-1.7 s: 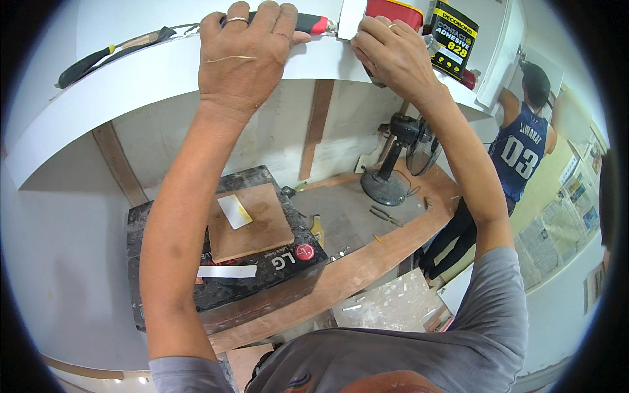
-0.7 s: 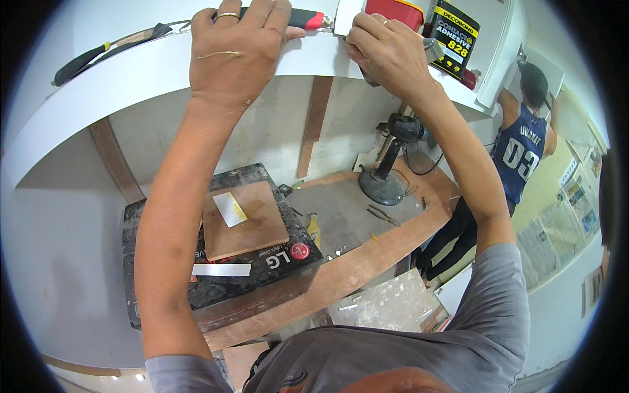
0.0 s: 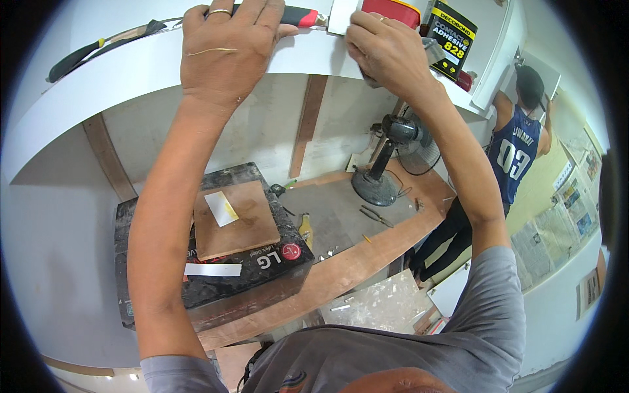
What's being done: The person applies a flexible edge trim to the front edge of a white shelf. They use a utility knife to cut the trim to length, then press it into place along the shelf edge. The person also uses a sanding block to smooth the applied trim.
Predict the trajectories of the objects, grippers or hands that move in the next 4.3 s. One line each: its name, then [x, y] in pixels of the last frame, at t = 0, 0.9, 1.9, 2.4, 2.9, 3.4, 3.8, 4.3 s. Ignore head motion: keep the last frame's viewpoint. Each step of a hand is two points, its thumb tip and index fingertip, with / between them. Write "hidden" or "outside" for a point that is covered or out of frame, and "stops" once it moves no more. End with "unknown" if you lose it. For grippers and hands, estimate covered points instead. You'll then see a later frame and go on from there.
left hand: [299, 32]/[272, 11] [297, 31]/[274, 6] [289, 30]/[275, 1] [288, 30]/[276, 1] [285, 29]/[276, 2] [293, 31]/[277, 2] [296, 32]/[276, 2] [300, 31]/[277, 3]

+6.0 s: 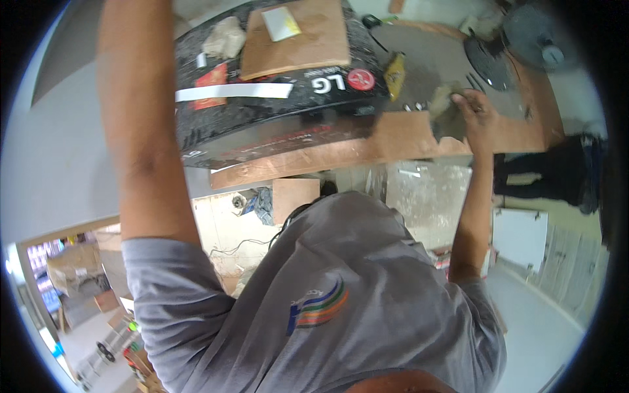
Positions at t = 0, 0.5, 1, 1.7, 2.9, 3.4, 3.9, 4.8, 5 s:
small folded sandpaper piece: [447, 113] [383, 186] [392, 192] [408, 182] [396, 134] [385, 152] [365, 134] [426, 68] [426, 68]
right hand: [454, 98]/[458, 96] [414, 175]/[416, 177] [422, 186]/[420, 188] [424, 179]/[426, 180] [418, 150]/[419, 140] [392, 164]/[395, 158] [379, 148]/[378, 142] unknown

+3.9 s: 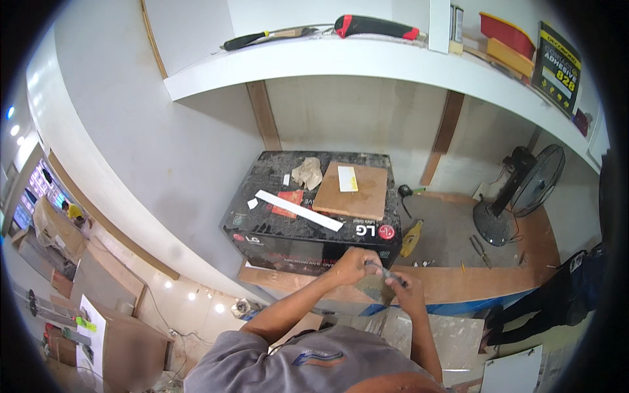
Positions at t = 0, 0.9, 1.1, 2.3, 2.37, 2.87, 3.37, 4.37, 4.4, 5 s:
small folded sandpaper piece: [377, 283] [440, 233] stops
file with black and yellow handle: [266, 34] [270, 25] [230, 32] [221, 52] stops
large dark sandpaper sheet: [282, 36] [282, 36] [282, 36] [326, 159] [343, 200] [411, 282] [428, 272] [417, 285] [415, 293] [421, 304]
small plywood block: [290, 32] [290, 32] [290, 32] [317, 127] [348, 168] [430, 262] [437, 278] hidden hidden [449, 309]
left hand: [379, 273]/[380, 270] [260, 33]/[256, 28] [228, 37]/[222, 34] [281, 138]/[271, 89] [320, 182]/[317, 126] [415, 264]/[421, 245] [424, 261]/[432, 254] [421, 289]/[421, 295] [418, 292]/[420, 299] [435, 292]/[445, 271]
right hand: [387, 282]/[388, 280] [444, 145]/[444, 127] [315, 40]/[320, 25] [339, 134]/[327, 106] [359, 192]/[350, 170] [441, 274]/[452, 255] [457, 280]/[462, 277] [454, 297]/[438, 292] [455, 295]/[440, 291] [438, 309]/[442, 299]

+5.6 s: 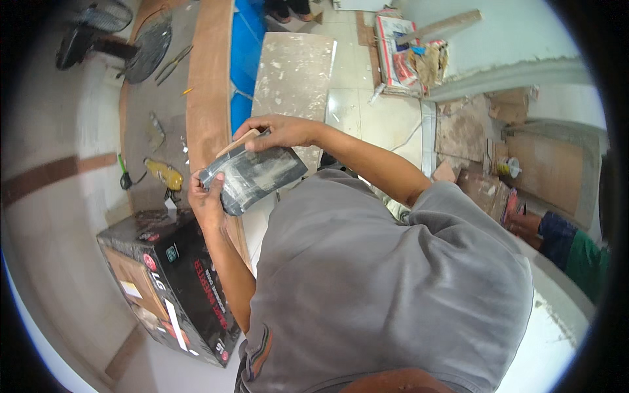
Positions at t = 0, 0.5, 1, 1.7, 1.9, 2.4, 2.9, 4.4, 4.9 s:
large dark sandpaper sheet: [255, 175] [273, 169] [256, 171] [238, 194] [236, 199] [198, 198] [224, 214] [57, 338] [42, 319]
left hand: [221, 174]/[210, 171] [246, 152]/[237, 138] [237, 160]/[232, 154] [217, 182]/[210, 175] [211, 186]/[201, 174] [196, 206]/[175, 200] [218, 211]/[204, 210] unknown
right hand: [246, 142]/[238, 142] [253, 152]/[258, 142] [253, 150]/[241, 131] [240, 180]/[214, 149] [235, 184]/[215, 158] [197, 197]/[174, 170] [204, 195]/[211, 185] unknown

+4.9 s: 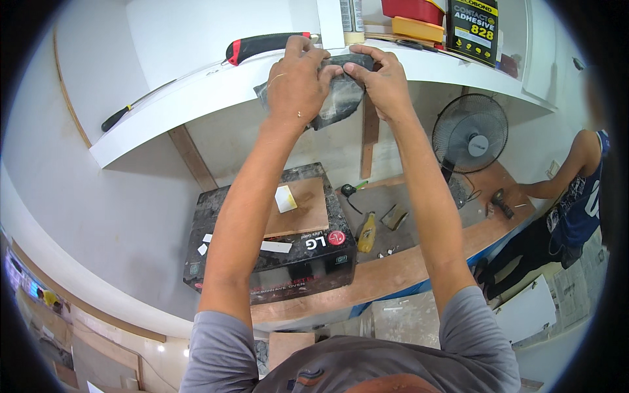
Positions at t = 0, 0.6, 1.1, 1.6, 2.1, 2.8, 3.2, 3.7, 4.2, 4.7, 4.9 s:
large dark sandpaper sheet: [329, 91] [325, 81] [324, 82] [322, 83] [325, 85] [317, 78] [319, 75] [314, 75] [321, 74] [318, 72] [315, 74]
left hand: [333, 67]/[324, 57] [329, 62]/[322, 50] [331, 64]/[327, 52] [328, 70]/[327, 51] [326, 67]/[324, 52] [329, 77]/[325, 51] [325, 80]/[329, 48] stops
right hand: [345, 67]/[353, 51] [342, 65]/[369, 52] [345, 64]/[365, 59] [341, 68]/[360, 44] [340, 77]/[346, 50] [347, 78]/[348, 49] stops

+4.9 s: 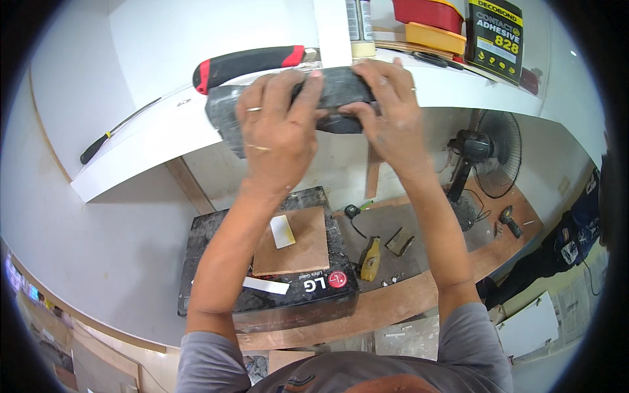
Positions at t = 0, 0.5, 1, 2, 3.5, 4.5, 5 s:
large dark sandpaper sheet: [310, 100] [313, 101] [310, 105] [311, 104] [318, 100] [305, 163] [66, 91]
left hand: [319, 108]/[321, 75] [315, 109]/[324, 70] [321, 114]/[319, 71] [329, 108]/[332, 68] [319, 109]/[323, 68] [313, 177]/[323, 125] [77, 121]/[51, 96]
right hand: [350, 101]/[358, 66] [349, 103]/[359, 66] [350, 107]/[355, 68] [351, 105]/[357, 63] [354, 105]/[349, 72] [353, 169]/[344, 144] [371, 91]/[386, 60]

